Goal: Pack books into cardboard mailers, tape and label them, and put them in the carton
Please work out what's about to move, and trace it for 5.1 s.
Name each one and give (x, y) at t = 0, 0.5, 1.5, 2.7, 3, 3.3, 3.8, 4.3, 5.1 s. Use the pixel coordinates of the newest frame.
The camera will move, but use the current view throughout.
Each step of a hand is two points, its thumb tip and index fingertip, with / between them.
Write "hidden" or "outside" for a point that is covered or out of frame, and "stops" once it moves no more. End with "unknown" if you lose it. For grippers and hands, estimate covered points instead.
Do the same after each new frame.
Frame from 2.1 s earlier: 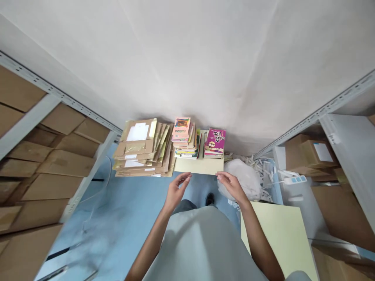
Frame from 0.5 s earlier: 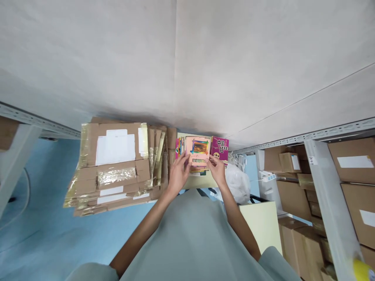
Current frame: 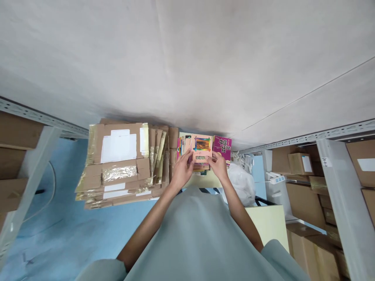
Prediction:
small pink picture book: (202, 148) (199, 148) (211, 173) outside outside outside outside outside outside
left hand: (195, 160)/(195, 152) (196, 160)/(190, 150) (199, 186)/(200, 175) outside/(320, 280) outside outside/(328, 261) outside outside outside
right hand: (205, 156)/(206, 152) (202, 157)/(201, 152) (215, 183)/(215, 179) outside outside outside outside outside outside

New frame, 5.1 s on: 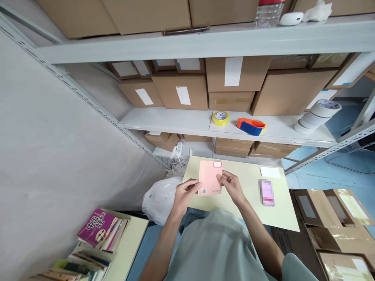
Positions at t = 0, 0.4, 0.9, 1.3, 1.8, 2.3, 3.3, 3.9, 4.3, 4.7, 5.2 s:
small pink picture book: (210, 177) (210, 172) (211, 173) (203, 177) (200, 177) (202, 171) (203, 175) (212, 175) (205, 175) (195, 174) (187, 177)
left hand: (202, 183)/(202, 183) (207, 184)/(209, 182) (198, 174)/(192, 165) (199, 183)/(195, 181) (182, 183)/(184, 186) (186, 178)/(185, 179) (190, 175)/(190, 184) (211, 190)/(216, 188) (199, 179)/(199, 175) (190, 173)/(192, 171) (187, 177)/(190, 174)
right hand: (218, 174)/(213, 174) (210, 182)/(209, 177) (219, 175)/(212, 176) (212, 179)/(210, 179) (210, 180)/(209, 180) (213, 174)/(213, 169) (217, 170)/(217, 181) (205, 181)/(207, 181) (210, 176)/(210, 175) (197, 183)/(198, 182) (193, 187)/(193, 188)

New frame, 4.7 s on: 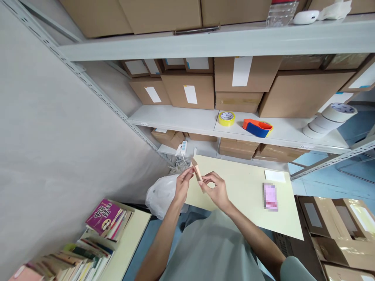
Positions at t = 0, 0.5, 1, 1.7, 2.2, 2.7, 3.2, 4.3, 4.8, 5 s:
small pink picture book: (197, 173) (190, 175) (206, 199) (200, 168) stops
white foam wrapping sheet: hidden hidden hidden hidden hidden (178, 194) (169, 194) (170, 192) (158, 181) (160, 183)
left hand: (193, 171)/(195, 169) (190, 175)/(192, 172) (199, 195)/(199, 196) (186, 174)/(186, 168) (175, 202)/(174, 197) (176, 196)/(179, 196) (164, 194)/(166, 194) (166, 185)/(168, 184) (152, 181)/(156, 182) (153, 185)/(154, 185)
right hand: (200, 182)/(200, 181) (196, 185)/(195, 186) (212, 195)/(212, 198) (199, 173)/(202, 173) (179, 199)/(181, 200) (177, 202)/(180, 204) (171, 196)/(172, 195) (174, 199)/(174, 198) (161, 185)/(170, 181) (164, 181)/(177, 177)

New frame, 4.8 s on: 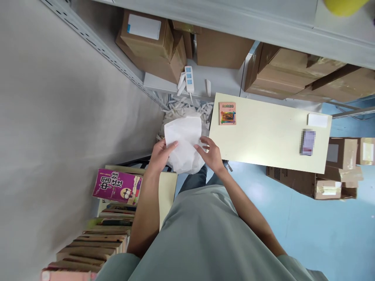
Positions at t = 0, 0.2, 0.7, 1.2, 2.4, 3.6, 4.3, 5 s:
white foam wrapping sheet: (183, 139) (188, 141) (199, 149) (204, 163) (241, 156) (264, 135) (265, 133) (261, 134)
left hand: (179, 142)/(179, 140) (180, 146)/(179, 145) (203, 150)/(199, 143) (203, 164)/(203, 159) (219, 142)/(214, 144) (234, 131)/(234, 134) (236, 122)/(229, 121) (253, 136)/(246, 124)
right hand: (194, 145)/(198, 136) (198, 140)/(206, 129) (209, 141)/(212, 126) (219, 147)/(217, 126) (272, 156)/(270, 156) (290, 130)/(287, 133) (291, 131)/(292, 131) (271, 142)/(276, 133)

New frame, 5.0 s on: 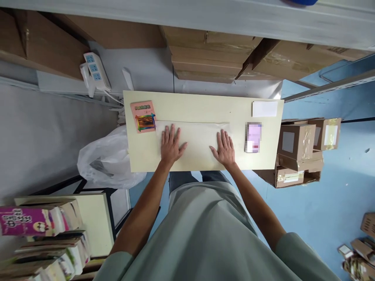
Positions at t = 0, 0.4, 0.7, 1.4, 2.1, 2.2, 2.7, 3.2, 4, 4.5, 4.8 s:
small pink picture book: (144, 116) (144, 116) (144, 116) (145, 116) (193, 137) (207, 143) stops
left hand: (186, 143)/(179, 128) (190, 142)/(187, 129) (184, 143)/(177, 129) (148, 124)/(140, 125) (188, 145)/(184, 148) (201, 150)/(196, 153) (202, 148)/(200, 148) (202, 147)/(200, 148) (202, 147)/(200, 148) (202, 147)/(200, 144) (207, 149)/(199, 142)
right hand: (211, 147)/(219, 133) (187, 144)/(188, 131) (210, 141)/(218, 128) (198, 151)/(207, 136) (210, 152)/(210, 144) (215, 154)/(212, 152) (215, 149)/(215, 151) (228, 146)/(233, 142) (222, 143)/(220, 146) (209, 142)/(206, 142) (207, 138)/(206, 136)

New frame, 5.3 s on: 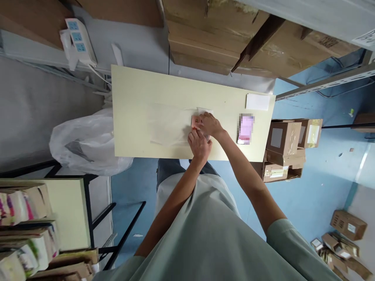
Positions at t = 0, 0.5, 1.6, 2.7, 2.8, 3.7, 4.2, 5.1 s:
small pink picture book: (199, 126) (197, 126) (180, 128) (174, 124) (171, 124) (168, 124) (124, 97) (107, 99)
white foam wrapping sheet: (179, 126) (176, 125) (171, 125) (171, 122) (170, 122) (163, 122) (117, 92) (107, 95)
left hand: (209, 137)/(202, 130) (200, 137)/(201, 135) (167, 135)/(169, 125) (165, 132)/(163, 121) (160, 132)/(158, 122) (162, 140)/(165, 129) (111, 111)/(118, 102) (134, 158)/(132, 151)
right hand: (199, 126)/(199, 123) (205, 124)/(197, 121) (188, 116)/(191, 107) (170, 131)/(170, 126) (166, 131)/(165, 127) (183, 133)/(182, 129) (139, 109)/(139, 104) (127, 119)/(128, 118)

